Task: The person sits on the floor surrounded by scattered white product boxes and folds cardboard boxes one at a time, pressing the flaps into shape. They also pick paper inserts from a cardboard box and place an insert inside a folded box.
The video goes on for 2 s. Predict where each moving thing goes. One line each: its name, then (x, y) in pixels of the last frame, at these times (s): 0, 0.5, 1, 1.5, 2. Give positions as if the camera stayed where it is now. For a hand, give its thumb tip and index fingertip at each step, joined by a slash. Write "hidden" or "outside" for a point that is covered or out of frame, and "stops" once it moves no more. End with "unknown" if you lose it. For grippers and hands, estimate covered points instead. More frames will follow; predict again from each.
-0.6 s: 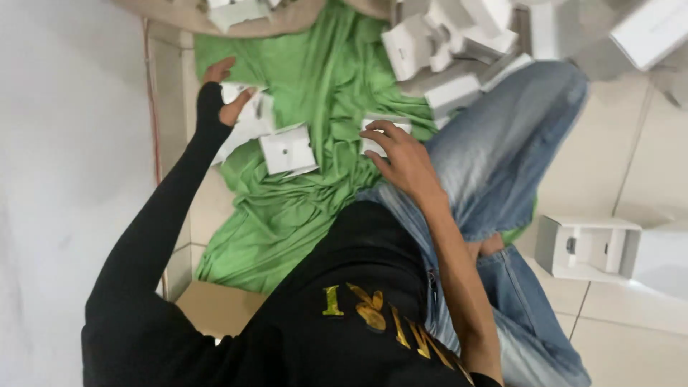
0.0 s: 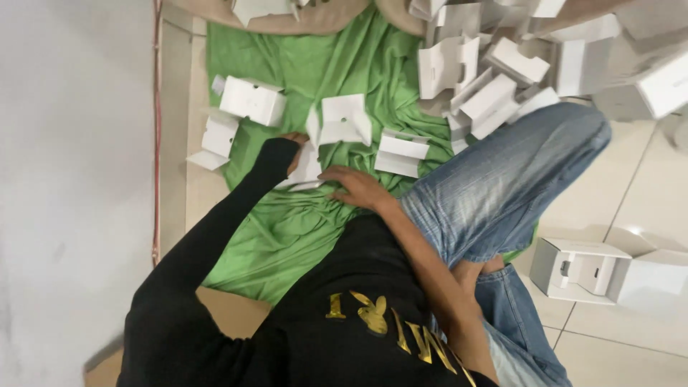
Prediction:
white cardboard insert with wide flaps: (304, 167) (502, 228) (562, 309) (572, 316) (595, 348)
left hand: (299, 153)/(308, 134) (510, 160)/(520, 165) (627, 252)/(612, 258) (623, 248)/(614, 248) (563, 359)/(663, 367)
right hand: (332, 197)/(321, 177) (559, 252)/(578, 236) (579, 346)/(577, 329) outside/(596, 364) outside/(635, 383)

